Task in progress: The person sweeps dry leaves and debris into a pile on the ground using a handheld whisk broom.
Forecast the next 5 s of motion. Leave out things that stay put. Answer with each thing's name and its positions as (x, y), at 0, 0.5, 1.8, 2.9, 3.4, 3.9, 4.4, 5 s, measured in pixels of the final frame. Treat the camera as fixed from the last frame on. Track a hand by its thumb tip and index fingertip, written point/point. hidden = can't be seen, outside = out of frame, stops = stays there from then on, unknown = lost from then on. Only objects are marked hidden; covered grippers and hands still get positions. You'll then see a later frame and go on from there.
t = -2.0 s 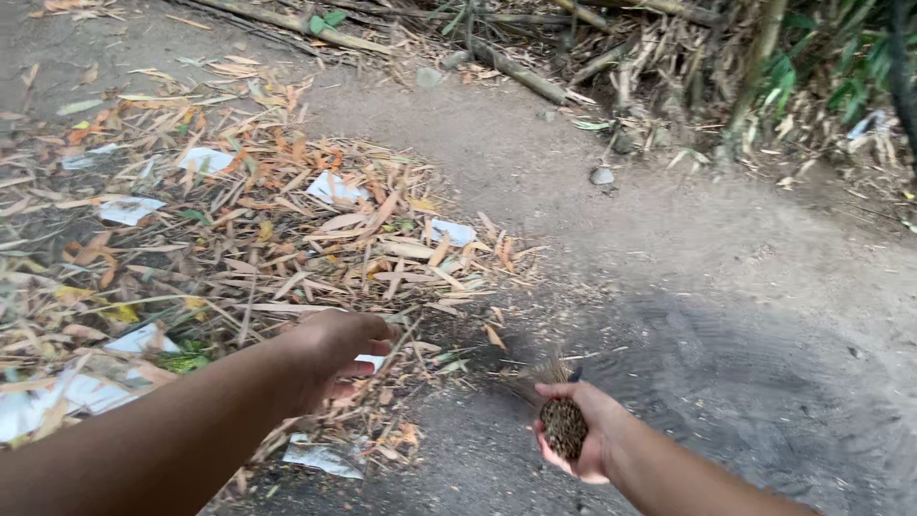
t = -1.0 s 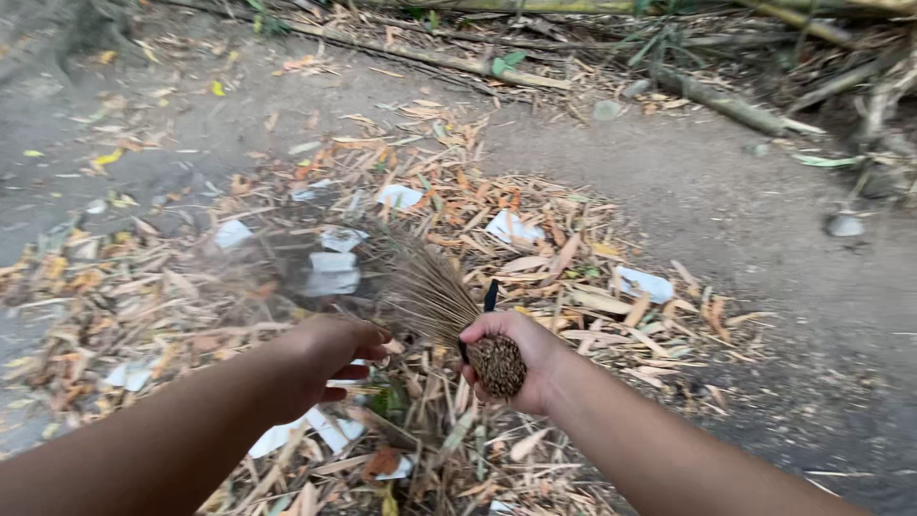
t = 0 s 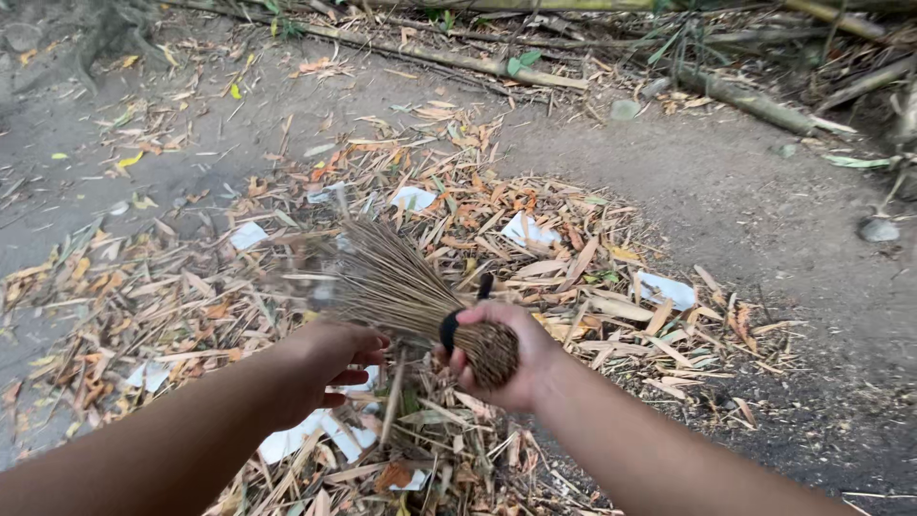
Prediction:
stick whisk broom with black band: (418, 301) (711, 385) (820, 411) (699, 310) outside (698, 342) outside (716, 363)
pile of dry leaves and debris: (372, 315) (393, 257) (393, 257) (514, 223) (543, 206) (555, 215) (591, 203) (591, 203)
left hand: (377, 335)/(387, 352) (506, 316)/(515, 330) (626, 300)/(626, 314) (645, 276)/(643, 289) (696, 287)/(697, 301) (673, 279)/(676, 295) (735, 282)/(737, 295) (655, 282)/(655, 297)
right hand: (468, 318)/(457, 329) (708, 384)/(711, 394) (804, 416)/(807, 429) (738, 356)/(737, 359) (902, 456)/(914, 466) (784, 385)/(753, 382) outside (746, 397)/(742, 400)

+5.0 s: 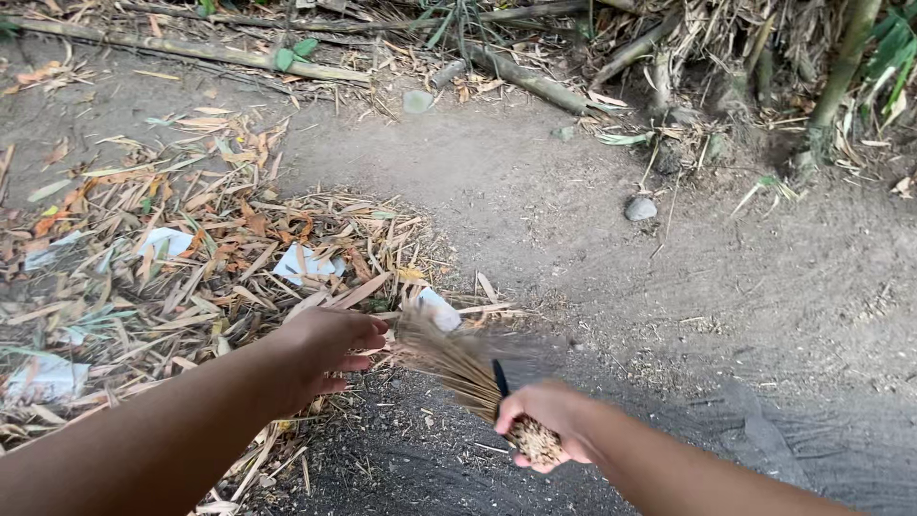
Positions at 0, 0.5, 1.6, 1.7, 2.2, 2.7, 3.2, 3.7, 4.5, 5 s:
stick whisk broom with black band: (476, 387) (339, 355) (418, 448) (386, 439) outside outside outside outside outside outside
pile of dry leaves and debris: (186, 294) (103, 301) (82, 285) (36, 277) (159, 314) stops
left hand: (370, 326)/(384, 338) (297, 304)/(318, 313) (319, 308)/(342, 316) (329, 305)/(356, 315) (459, 352)/(481, 357) (456, 373)/(475, 378) (387, 386)/(419, 384) (228, 412)/(275, 409) (107, 467)/(177, 453) outside/(123, 510)
right hand: (498, 423)/(507, 419) (388, 375)/(393, 376) (472, 493)/(479, 493) (465, 477)/(462, 478) outside outside outside outside outside outside

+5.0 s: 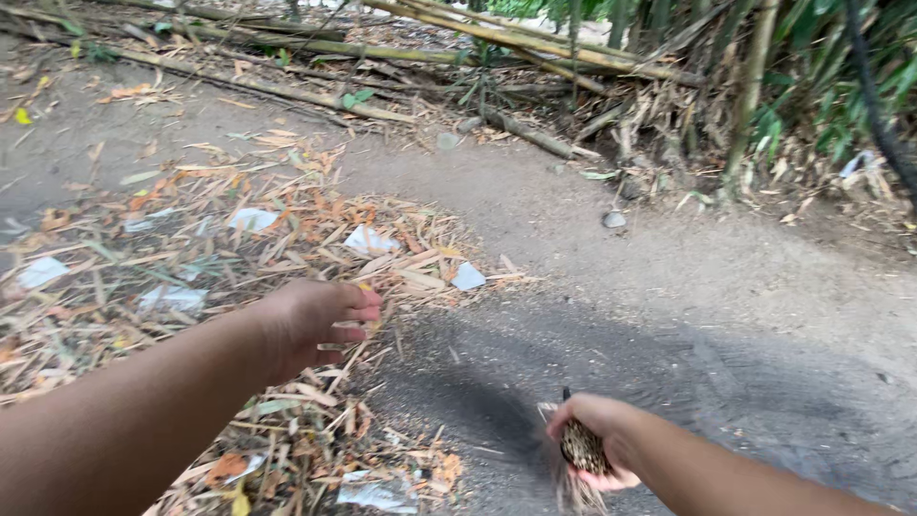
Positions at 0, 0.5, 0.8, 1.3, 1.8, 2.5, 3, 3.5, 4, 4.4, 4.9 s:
stick whisk broom with black band: (577, 456) (356, 444) (272, 335) (440, 308) (524, 355) (438, 269) (501, 306) (337, 266) (507, 248) (529, 285) (405, 252)
pile of dry leaves and debris: (229, 287) (183, 311) (175, 297) (213, 273) (213, 273) (213, 273) (226, 247) (248, 230) (292, 201) (292, 201) (308, 213)
white paper scrap: (467, 277) (467, 277) (467, 277) (467, 277) (467, 277) (467, 277) (467, 283) (352, 258) (346, 266) stops
white paper scrap: (378, 494) outside (210, 488) hidden hidden hidden hidden hidden hidden hidden hidden
left hand: (365, 300)/(381, 306) (207, 327)/(229, 335) (191, 302)/(219, 313) (292, 270)/(308, 279) (328, 265)/(344, 275) (342, 225)/(358, 237) (331, 220)/(343, 229) (306, 210)/(317, 221) (378, 200)/(386, 209) (384, 215)/(390, 221) (364, 218)/(373, 227)
right hand: (553, 433)/(571, 444) (359, 433)/(375, 442) (322, 348)/(327, 354) (444, 297)/(446, 309) (507, 362)/(516, 366) (461, 311)/(465, 308) (494, 320)/(501, 322) (379, 279)/(378, 287) (509, 259)/(514, 265) (523, 295)/(530, 297) (449, 260)/(440, 265)

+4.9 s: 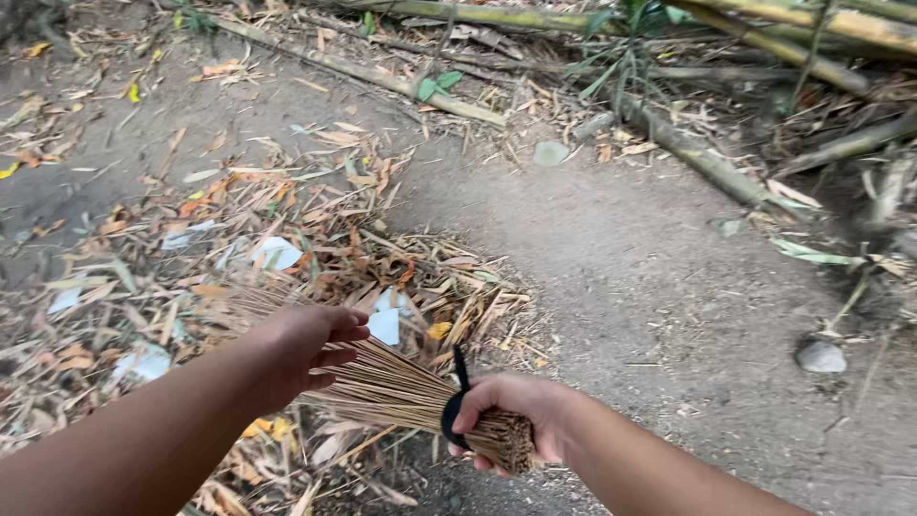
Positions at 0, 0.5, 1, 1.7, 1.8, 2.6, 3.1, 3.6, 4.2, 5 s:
stick whisk broom with black band: (398, 391) (669, 411) (379, 432) (600, 431) (648, 471) (447, 371) (687, 403) (392, 384) (654, 350) (559, 291)
pile of dry leaves and debris: (265, 308) (277, 285) (196, 306) (220, 289) (220, 289) (235, 280) (259, 281) (218, 304) (349, 216) (349, 216)
left hand: (348, 320)/(369, 328) (404, 293)/(423, 302) (273, 315)/(295, 318) (317, 295)/(335, 302) (320, 297)/(343, 306) (348, 278)/(370, 285) (369, 272)/(389, 283) (324, 295)/(340, 300) (411, 250)/(428, 260) (458, 222)/(474, 231)
right hand: (465, 424)/(459, 415) (650, 422)/(661, 436) (404, 457)/(413, 463) (587, 436)/(602, 455) (624, 469)/(636, 495) (500, 390)/(504, 404) (661, 402)/(673, 420) (453, 404)/(447, 401) (657, 386)/(665, 396) (606, 320)/(599, 321)

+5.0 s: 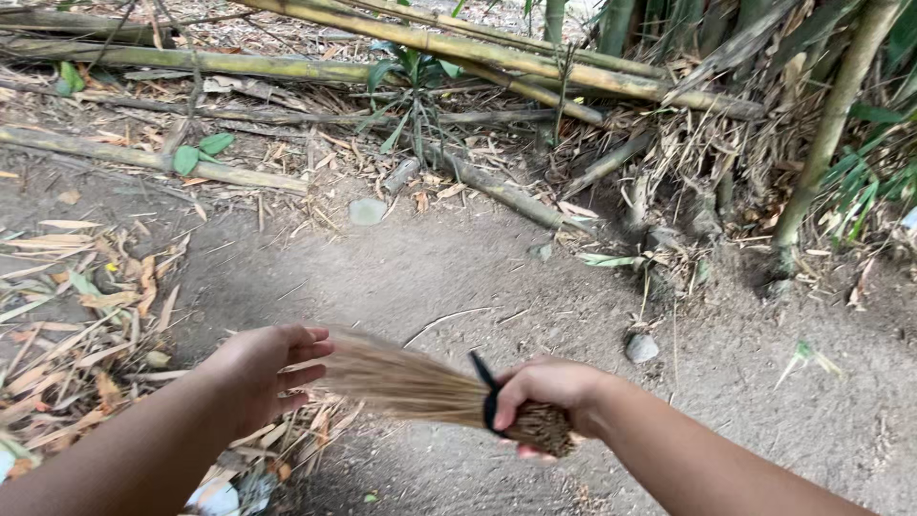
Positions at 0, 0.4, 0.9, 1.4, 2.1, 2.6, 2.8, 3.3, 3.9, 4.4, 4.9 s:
stick whisk broom with black band: (444, 394) (652, 387) (503, 383) (590, 373) (489, 331) (352, 479) outside (287, 372) (158, 503) (197, 388) (145, 498)
pile of dry leaves and debris: (79, 373) (79, 373) (79, 373) (79, 373) (79, 373) outside outside outside outside outside outside
left hand: (304, 339)/(327, 340) (338, 339)/(364, 341) (359, 346)/(379, 346) (331, 359)/(355, 359) (268, 383)/(289, 378) (85, 474)/(128, 462) outside (40, 489)/(84, 478) outside outside outside
right hand: (502, 418)/(492, 414) (658, 402)/(665, 407) (576, 389)/(559, 395) (594, 394)/(599, 393) (514, 356)/(517, 354) (376, 507)/(383, 500) outside (349, 377)/(343, 367) (222, 478)/(234, 487) (205, 422)/(213, 418) (217, 467)/(224, 477)

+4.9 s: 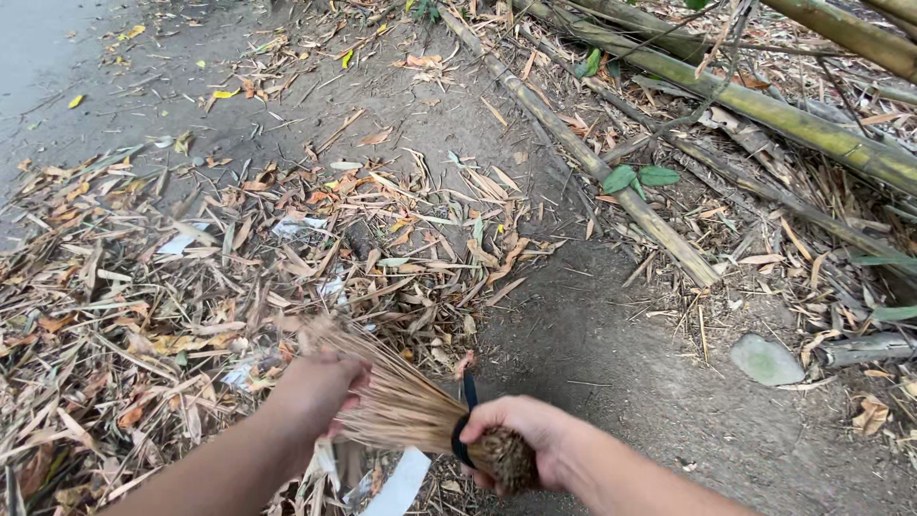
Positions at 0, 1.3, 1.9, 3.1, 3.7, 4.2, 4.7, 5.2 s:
stick whisk broom with black band: (423, 411) (552, 297) (434, 373) (554, 302) (514, 278) (442, 352) (556, 300) (442, 323)
pile of dry leaves and debris: (215, 330) (198, 305) (194, 313) (215, 279) (215, 279) (203, 277) (185, 287) (194, 281)
left hand: (362, 367)/(376, 372) (343, 323)/(360, 329) (343, 318)/(356, 318) (336, 283)/(354, 286) (347, 263)/(359, 269) (325, 263)/(337, 274) (310, 271)/(330, 274) (311, 263)/(330, 261)
right hand: (469, 440)/(466, 446) (575, 335)/(578, 331) (484, 389)/(476, 382) (559, 327)/(569, 327) (560, 305)/(564, 307) (501, 373)/(490, 361) (555, 329)/(562, 332) (503, 345)/(485, 328)

